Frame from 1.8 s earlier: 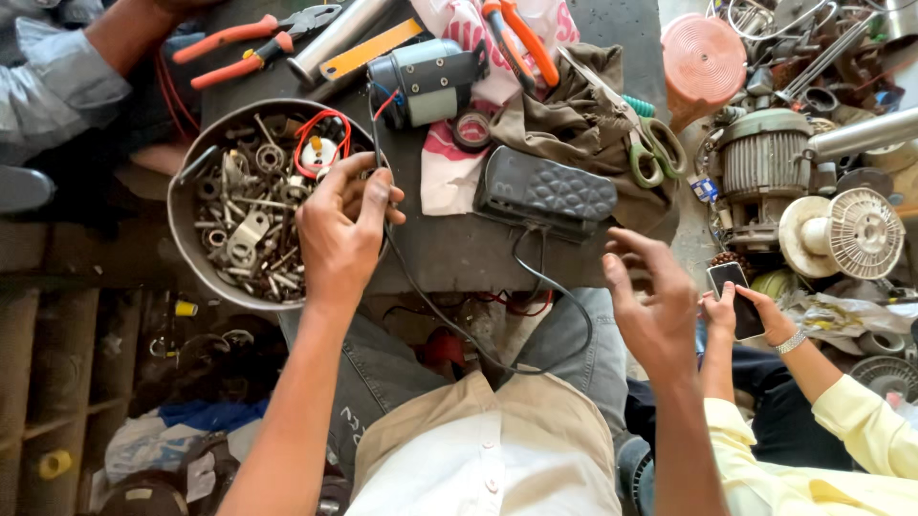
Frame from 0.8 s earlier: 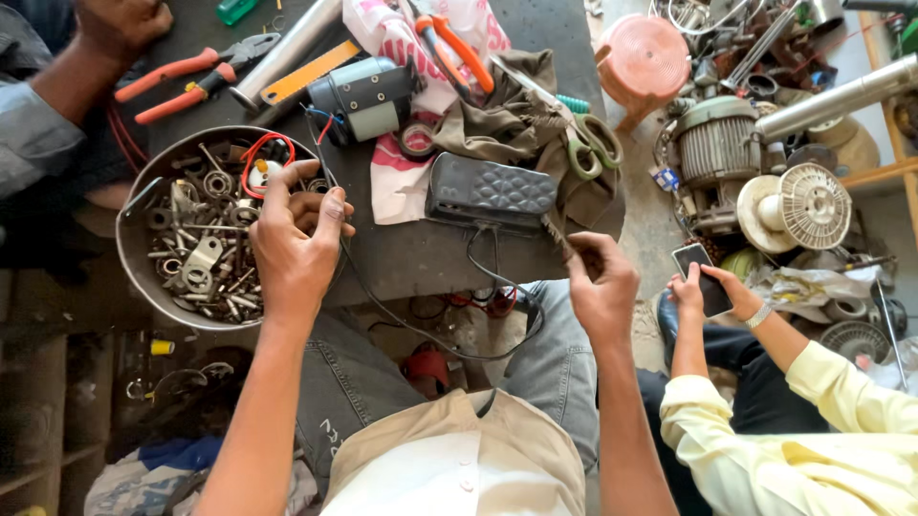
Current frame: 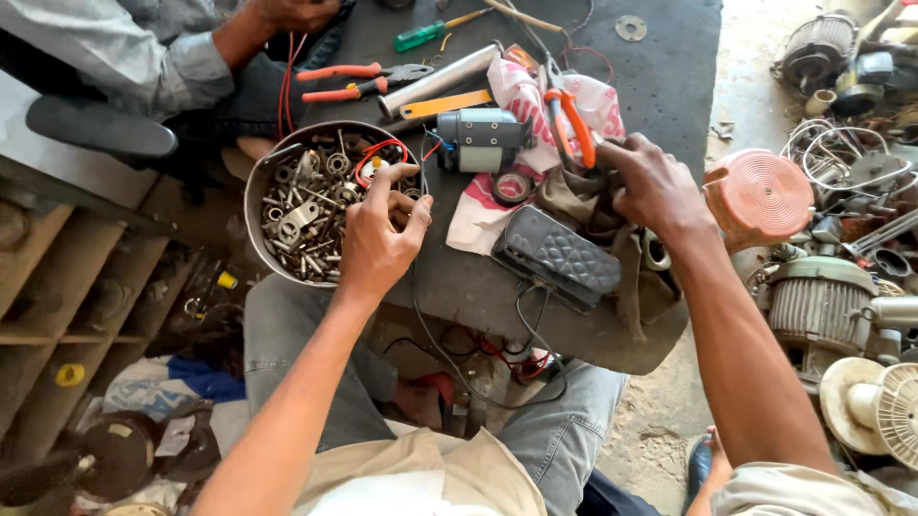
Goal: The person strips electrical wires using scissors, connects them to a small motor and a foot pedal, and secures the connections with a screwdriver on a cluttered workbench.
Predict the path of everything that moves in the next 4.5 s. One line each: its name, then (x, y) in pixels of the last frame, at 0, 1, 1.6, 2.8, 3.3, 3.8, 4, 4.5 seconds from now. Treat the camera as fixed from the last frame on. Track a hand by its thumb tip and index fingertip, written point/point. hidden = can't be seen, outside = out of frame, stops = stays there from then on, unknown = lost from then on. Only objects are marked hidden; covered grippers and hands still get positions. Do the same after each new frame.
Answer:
small grey and black motor: (478, 140) (478, 140) (480, 155) (474, 168) (496, 151) (501, 141) (508, 161) (513, 166)
black cable with white plug: (416, 287) (409, 293) (425, 193) (439, 259) (450, 274) stops
white and pink printed cloth: (528, 129) (506, 106) (527, 104) (517, 97) (513, 97) (535, 96) (547, 84) (543, 75)
olive green cloth: (588, 201) (615, 213) (621, 150) (631, 123) (622, 103) (626, 109) (622, 207) (628, 206)
green-handled scissors: (653, 247) (641, 215) (630, 154) (634, 124) (625, 103) hidden hidden hidden
orange-handled wire cutters: (565, 118) (545, 115) (549, 95) (551, 75) (549, 73) (557, 64) (561, 51) (569, 49)
roll of electrical tape: (512, 188) hidden hidden (527, 171) (533, 152) (553, 129) (566, 106) (568, 102)
left hand: (428, 201)/(414, 170) (424, 204)/(411, 175) (429, 208)/(412, 178) (452, 272)/(433, 238) (482, 185)/(511, 105) (486, 183)/(505, 110) (492, 198)/(520, 127) (488, 203)/(541, 128)
right hand: (624, 193)/(591, 147) (535, 171)/(533, 93) (524, 223)/(555, 151) (524, 209)/(507, 142) (535, 185)/(516, 132) (551, 150)/(544, 112) (564, 116)/(554, 82) (585, 128)/(554, 80)

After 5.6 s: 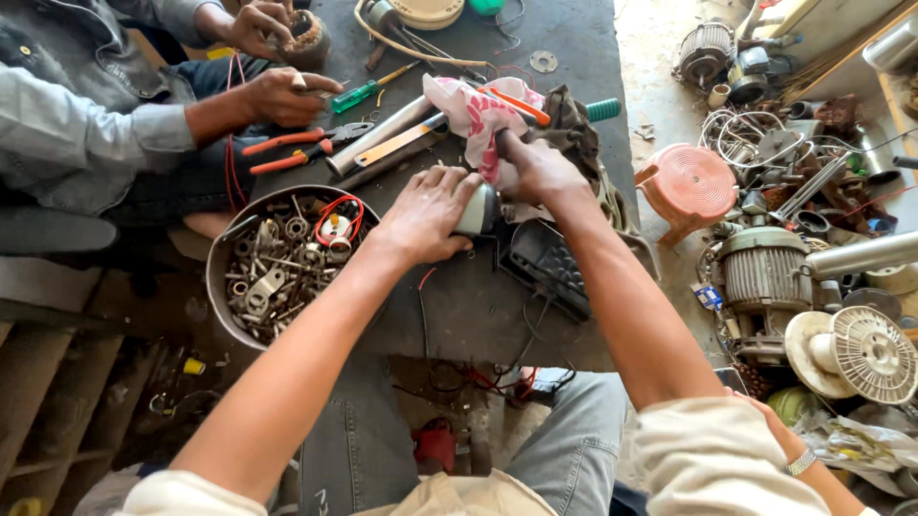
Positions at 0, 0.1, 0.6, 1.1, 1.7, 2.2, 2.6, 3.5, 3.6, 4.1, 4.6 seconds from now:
small grey and black motor: (476, 209) (474, 213) (467, 216) (456, 208) stops
olive green cloth: (577, 140) (577, 140) (577, 140) (577, 140) (577, 140) (577, 140) (577, 140) (577, 140) (577, 140) (567, 148) (584, 222)
green-handled scissors: hidden hidden hidden (601, 205) (601, 205) (601, 205) (601, 205) (601, 205) (601, 205) (588, 180) (585, 174)
left hand: (467, 247)/(478, 174) (464, 249)/(475, 176) (457, 253)/(472, 179) (449, 218)/(452, 178) (426, 269)/(415, 256) (413, 261)/(404, 253) (409, 261)/(402, 251) (441, 292)/(442, 274) (445, 288)/(447, 271) (442, 321)/(430, 291) (451, 307)/(438, 278)
right hand: (497, 183)/(498, 130) (498, 170)/(491, 129) (508, 149)/(494, 123) (501, 278)/(500, 265) (440, 279)/(451, 263) (464, 254)/(467, 260) (437, 280)/(442, 264) (619, 235)/(628, 221) (584, 239)/(612, 188) (585, 211)/(582, 162) (550, 278)/(553, 237)

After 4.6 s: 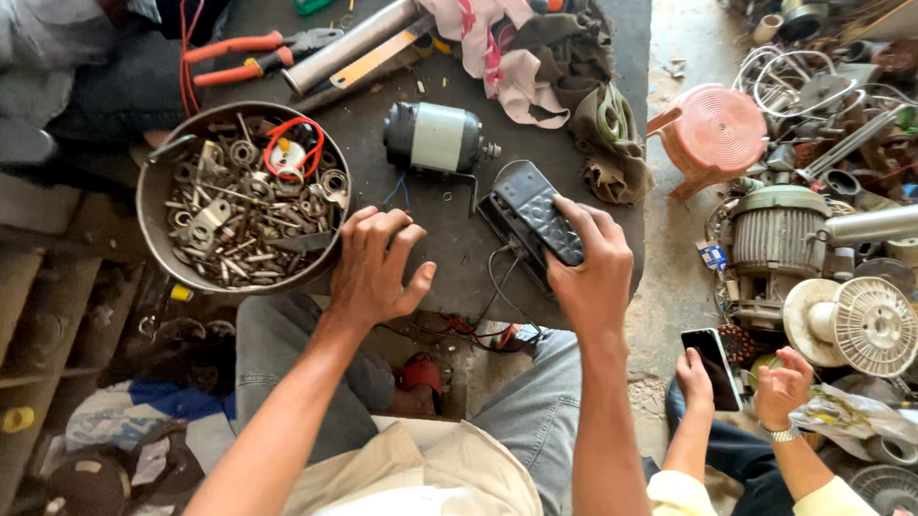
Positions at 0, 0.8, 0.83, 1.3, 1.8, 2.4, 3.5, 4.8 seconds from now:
black foot pedal: (534, 218) (558, 233) stops
black cable with white plug: (492, 298) (492, 298) (492, 298) (492, 298) (492, 298) (388, 263) (468, 353) (556, 406)
left hand: (431, 263)/(419, 228) (429, 266)/(421, 238) (422, 270)/(415, 244) (378, 344)/(386, 343) (430, 365)/(429, 363) (440, 362)/(438, 356) (434, 369)/(439, 389) (455, 386)/(460, 380)
right hand: (549, 242)/(560, 192) (526, 271)/(593, 232) (529, 274)/(597, 241) (490, 362)/(492, 348) (448, 343)/(454, 344) (454, 330)/(456, 327) (582, 302)/(574, 309) (672, 320)/(644, 314)

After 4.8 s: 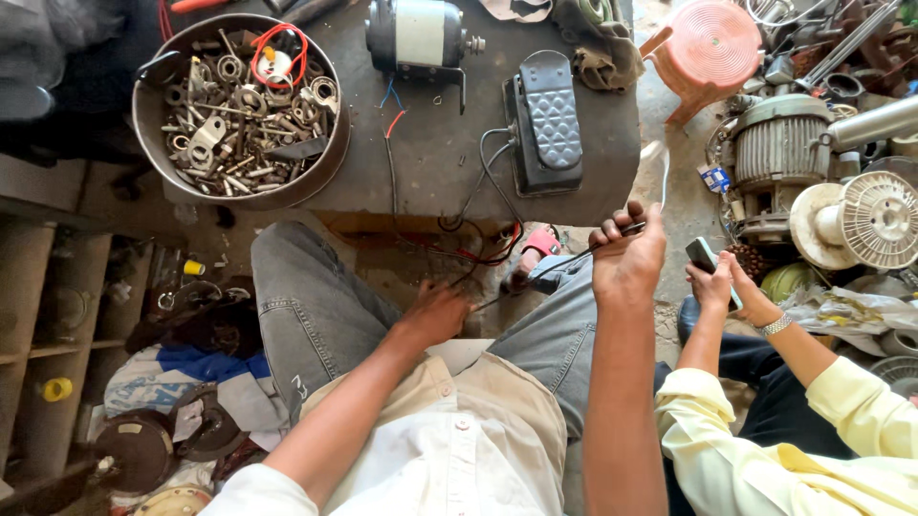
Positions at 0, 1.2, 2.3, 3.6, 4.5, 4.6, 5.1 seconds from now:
black cable with white plug: (545, 269) (452, 360) (427, 306) (425, 340) (435, 299) (436, 300) (416, 291)
left hand: (464, 314)/(468, 309) (513, 310)/(520, 301) (449, 289)/(453, 287) (460, 297)/(465, 297) (442, 294)/(437, 286) (438, 285)/(433, 278) (470, 297)/(465, 288)
right hand: (659, 205)/(631, 205) (537, 237)/(542, 227) (557, 224)/(565, 229) (521, 254)/(517, 261) (523, 258)/(546, 250) (539, 260)/(555, 250) (519, 232)/(528, 206)

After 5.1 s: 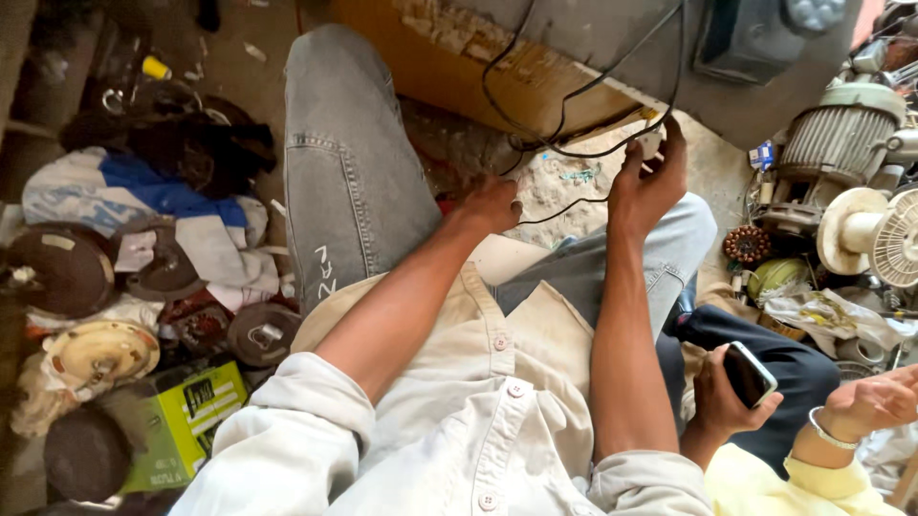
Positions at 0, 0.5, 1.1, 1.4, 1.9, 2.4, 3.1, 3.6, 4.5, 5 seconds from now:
black cable with white plug: (567, 155) (575, 148) (572, 144) (573, 146) (568, 156) (563, 178) (557, 183) (554, 185) (515, 189) (515, 189)
left hand: (520, 206)/(512, 195) (515, 204)/(511, 193) (515, 209)/(508, 202) (518, 212)/(514, 202) (524, 226)/(519, 214) (517, 236)/(510, 226) (520, 241)/(512, 233) (525, 241)/(515, 237) (506, 230)/(492, 232) unknown
right hand: (637, 143)/(667, 114) (638, 127)/(671, 102) (625, 106)/(634, 115) (624, 105)/(625, 118) (639, 118)/(650, 133) (671, 141)/(664, 140) (666, 142)/(663, 148) (665, 154)/(665, 158) outside outside

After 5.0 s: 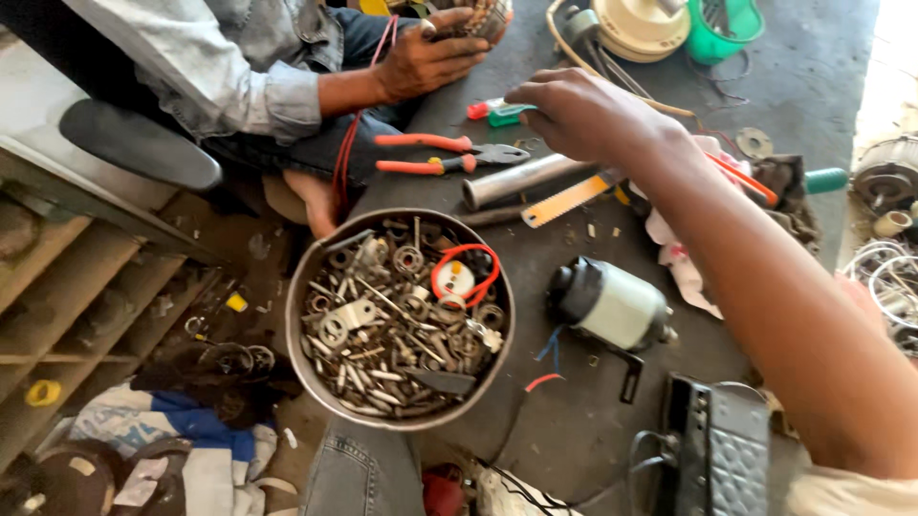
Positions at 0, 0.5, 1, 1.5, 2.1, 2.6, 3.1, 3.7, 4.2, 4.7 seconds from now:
orange-handled combination pliers: (456, 155) (456, 155) (456, 155) (456, 155) (456, 155) (456, 155) (456, 155) (445, 164) (496, 116) (658, 360)
red-capped tester screwdriver: (485, 109) (455, 99) outside outside outside outside outside outside outside outside
right hand: (528, 118)/(510, 100) (463, 113)/(459, 93) outside outside outside outside outside outside outside outside

